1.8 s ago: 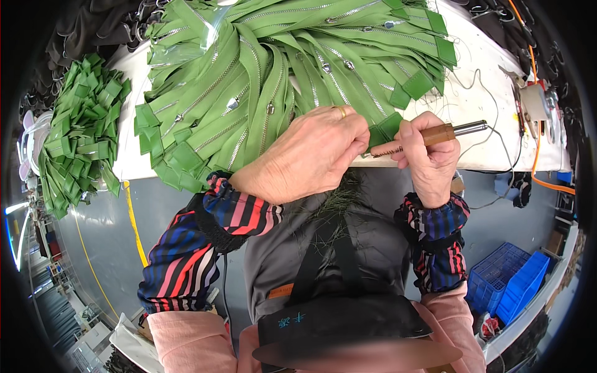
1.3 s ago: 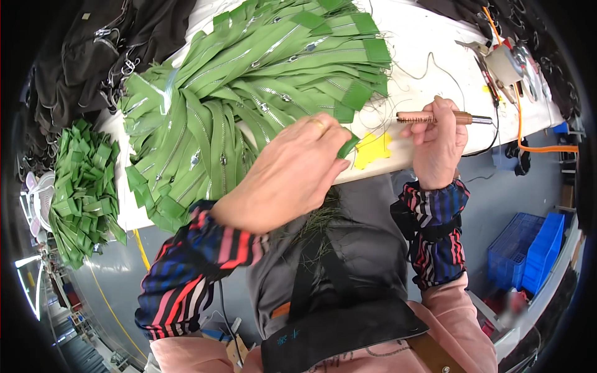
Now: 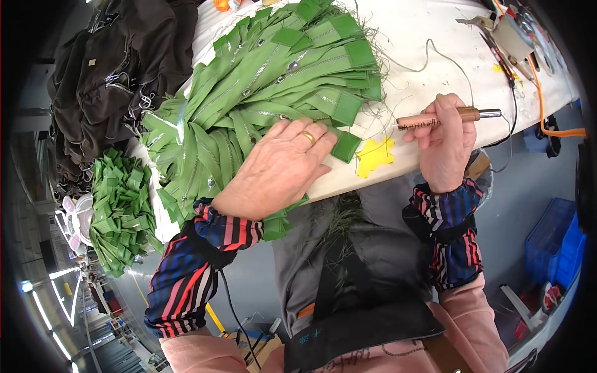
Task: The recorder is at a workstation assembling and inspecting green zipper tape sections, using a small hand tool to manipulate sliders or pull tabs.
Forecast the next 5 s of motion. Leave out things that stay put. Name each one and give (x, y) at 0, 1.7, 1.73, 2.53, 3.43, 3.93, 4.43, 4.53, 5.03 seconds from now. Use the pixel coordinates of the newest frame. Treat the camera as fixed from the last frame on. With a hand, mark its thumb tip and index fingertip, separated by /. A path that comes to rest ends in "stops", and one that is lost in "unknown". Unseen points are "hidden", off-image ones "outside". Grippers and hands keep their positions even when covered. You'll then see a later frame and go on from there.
wooden-handled thread burner: (448, 117) (451, 118) (451, 120) (400, 156) (440, 143) (435, 135) (413, 141) stops
green zipper: hidden (298, 139) (299, 139) (298, 143) (297, 147) (294, 135) (288, 133) stops
left hand: (322, 165)/(332, 136) (338, 183)/(344, 174) (337, 183)/(342, 174) (329, 175)/(327, 173) (314, 199)/(325, 192) (349, 154)/(346, 149) (343, 144)/(339, 145) stops
right hand: (445, 97)/(432, 110) (452, 98)/(439, 109) (452, 99)/(439, 111) (368, 151)/(376, 157) (433, 124)/(425, 138) (424, 116)/(418, 131) (381, 134)/(386, 144) stops

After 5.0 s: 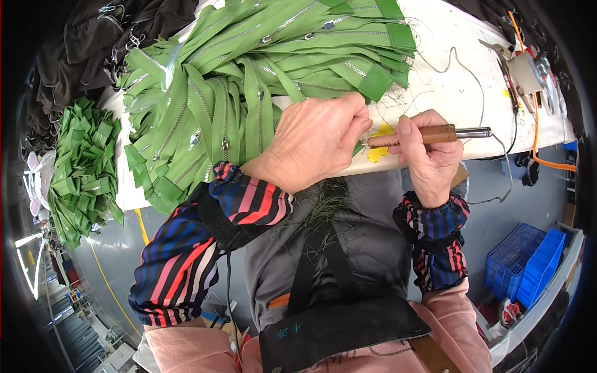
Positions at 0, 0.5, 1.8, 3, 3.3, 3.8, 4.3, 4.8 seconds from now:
wooden-handled thread burner: (429, 135) (472, 129) (465, 131) (462, 127) (433, 124) (415, 129) stops
green zipper: (297, 97) (311, 113) hidden hidden hidden hidden hidden hidden
green zipper: hidden hidden (295, 76) (304, 100) (299, 97) (289, 94) stops
left hand: (359, 121)/(353, 122) (336, 202)/(338, 197) (325, 126)/(327, 86) (332, 149)/(347, 138) (333, 136)/(332, 133) (338, 131)/(331, 131) stops
right hand: (397, 124)/(399, 132) (475, 114)/(463, 121) (468, 114)/(457, 122) (464, 109)/(451, 117) (425, 104)/(411, 117) (382, 120)/(383, 131) stops

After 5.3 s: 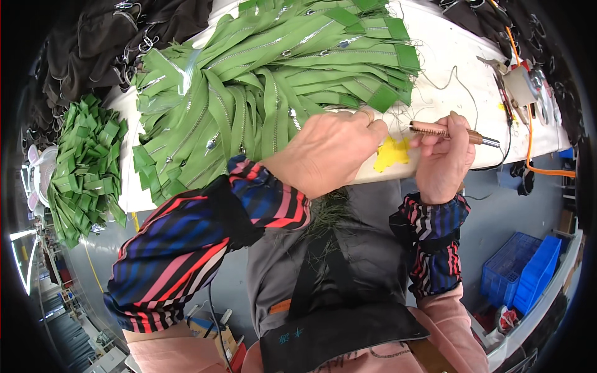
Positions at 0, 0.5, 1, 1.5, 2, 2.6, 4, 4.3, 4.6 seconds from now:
wooden-handled thread burner: (453, 133) (432, 131) (427, 130) (426, 129) (450, 132) (446, 135) (445, 133) (447, 133) (430, 138)
green zipper: (311, 108) (301, 101) (300, 101) (299, 100) (312, 110) (290, 118) hidden hidden hidden
left hand: (365, 147)/(368, 134) (361, 128)/(353, 127) (362, 128)/(354, 128) (361, 128)/(354, 126) (349, 203)/(351, 188) (320, 137)/(326, 121) (349, 164)/(356, 141) (355, 161)/(360, 150) (345, 151)/(348, 147)
right hand: (455, 115)/(442, 123) (411, 115)/(407, 125) (403, 116)/(402, 128) (402, 116)/(402, 127) (449, 115)/(438, 124) (443, 118)/(433, 128) (443, 115)/(430, 125) (445, 114)/(431, 125) (413, 121)/(407, 132)

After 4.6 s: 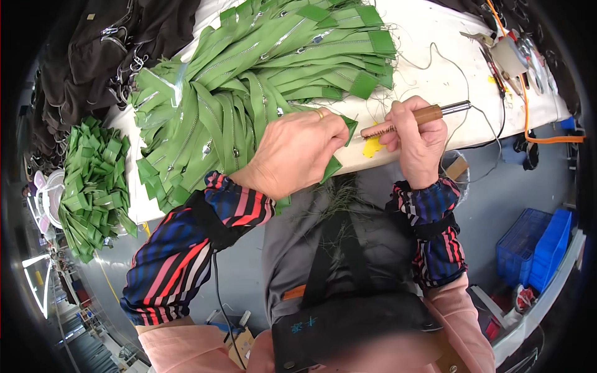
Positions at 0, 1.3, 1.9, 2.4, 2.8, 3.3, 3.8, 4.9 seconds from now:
wooden-handled thread burner: (416, 117) (405, 118) (433, 107) (425, 108) (416, 109) (415, 108) (436, 112) (475, 118)
green zipper: (297, 109) (293, 107) (287, 109) (282, 106) (283, 103) (284, 103) (303, 113) hidden
left hand: (334, 141)/(336, 137) (335, 135)/(334, 133) (343, 129)/(349, 117) (347, 114)/(342, 112) (348, 112)/(342, 110) (350, 112)/(343, 110) (359, 186)/(346, 180) (276, 136)/(279, 107)
right hand: (396, 103)/(393, 115) (375, 112)/(378, 122) (427, 88)/(415, 101) (412, 89)/(403, 103) (391, 95)/(391, 107) (388, 95)/(390, 108) (428, 94)/(419, 104) (480, 101)/(466, 109)

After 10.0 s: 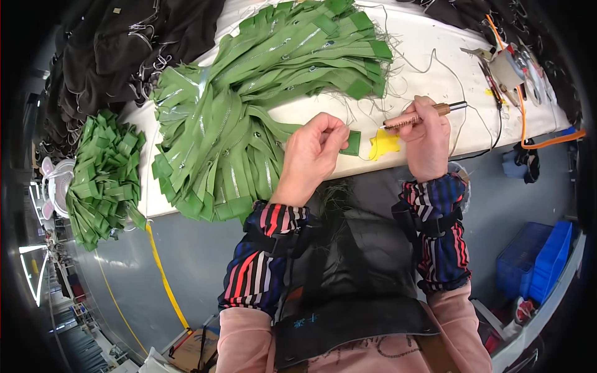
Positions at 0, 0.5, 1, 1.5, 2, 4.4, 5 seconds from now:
wooden-handled thread burner: (424, 114) (418, 124) (411, 126) (410, 126) hidden (419, 117) (432, 117)
green zipper: (289, 131) (303, 134) (303, 134) (302, 133) (303, 133) (296, 132) (303, 117)
left hand: (344, 130)/(343, 135) (352, 135)/(344, 136) (348, 133)/(344, 137) (349, 132)/(346, 136) (350, 133)/(346, 137) (358, 121)/(354, 125) (232, 198)/(236, 219)
right hand: (420, 100)/(411, 110) (400, 113)/(398, 126) (386, 119)/(388, 131) (388, 119)/(387, 130) unknown

